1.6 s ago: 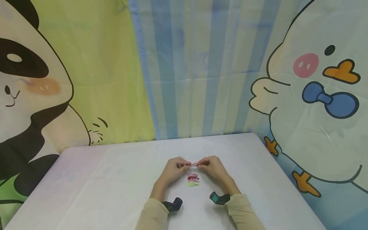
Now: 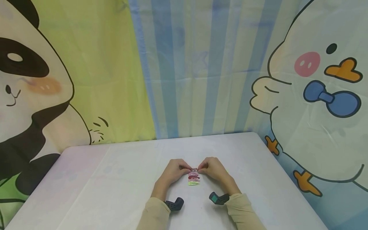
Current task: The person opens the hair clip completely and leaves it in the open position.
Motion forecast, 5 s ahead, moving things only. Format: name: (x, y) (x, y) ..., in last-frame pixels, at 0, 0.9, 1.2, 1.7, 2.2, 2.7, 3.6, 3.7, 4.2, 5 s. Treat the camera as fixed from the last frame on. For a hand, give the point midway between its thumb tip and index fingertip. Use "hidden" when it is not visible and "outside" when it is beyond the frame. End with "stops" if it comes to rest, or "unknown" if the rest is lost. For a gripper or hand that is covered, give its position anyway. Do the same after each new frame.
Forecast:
left hand: (190, 171) (189, 171) (189, 171) (189, 171) (189, 170) (191, 168) (214, 170) (215, 170) (215, 172) (216, 174)
right hand: (197, 172) (197, 172) (197, 172) (197, 173) (197, 172) (205, 168) (228, 168) (229, 169) (229, 172) (227, 173)

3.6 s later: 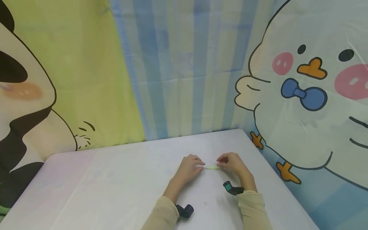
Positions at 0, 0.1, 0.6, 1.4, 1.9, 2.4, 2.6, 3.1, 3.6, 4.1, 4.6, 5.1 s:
light green snap hair clip: (212, 168) (212, 168) (212, 168) (211, 168) (210, 168) (209, 167) (209, 168) (209, 168) (209, 169) (209, 169) (209, 168) (205, 164)
right hand: (216, 164) (217, 166) (217, 168) (215, 169) (213, 169) (210, 170) (210, 171) (211, 170) (211, 170) (212, 169) (212, 167) (208, 163)

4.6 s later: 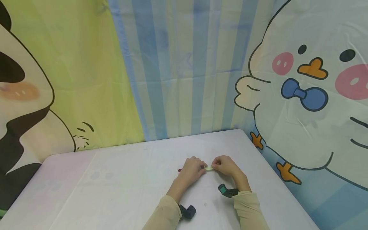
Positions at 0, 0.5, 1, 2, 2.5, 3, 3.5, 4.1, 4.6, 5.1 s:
light green snap hair clip: (209, 169) (205, 164) (199, 161) (188, 159) (184, 158) (182, 160) (181, 160) (183, 162) (184, 162) (186, 159)
left hand: (205, 169) (202, 165) (195, 161) (183, 159) (179, 159) (177, 160) (175, 161) (177, 163) (178, 163) (181, 161)
right hand: (212, 168) (208, 164) (202, 163) (190, 159) (187, 158) (184, 159) (184, 160) (186, 163) stops

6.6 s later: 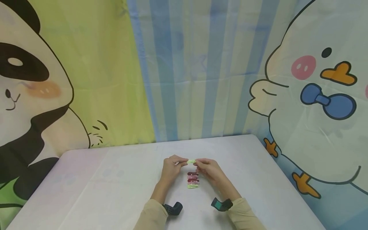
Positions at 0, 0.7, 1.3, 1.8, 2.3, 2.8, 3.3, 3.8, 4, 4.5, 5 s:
light green snap hair clip: (191, 162) (191, 161) (194, 162) (194, 164) (193, 166) (193, 168) stops
left hand: (187, 162) (187, 161) (189, 163) (189, 165) (189, 167) (188, 169) stops
right hand: (194, 162) (194, 162) (196, 164) (197, 165) (196, 167) (196, 169) stops

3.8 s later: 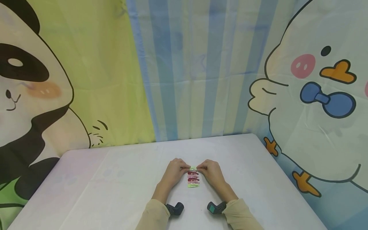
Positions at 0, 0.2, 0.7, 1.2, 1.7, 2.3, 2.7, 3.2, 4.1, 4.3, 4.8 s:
left hand: (188, 169) (188, 169) (188, 169) (188, 169) (188, 169) (188, 169) (188, 169) (188, 167) (187, 162) (186, 160) (187, 159)
right hand: (196, 170) (196, 170) (197, 169) (197, 171) (197, 171) (197, 171) (197, 171) (196, 169) (197, 164) stops

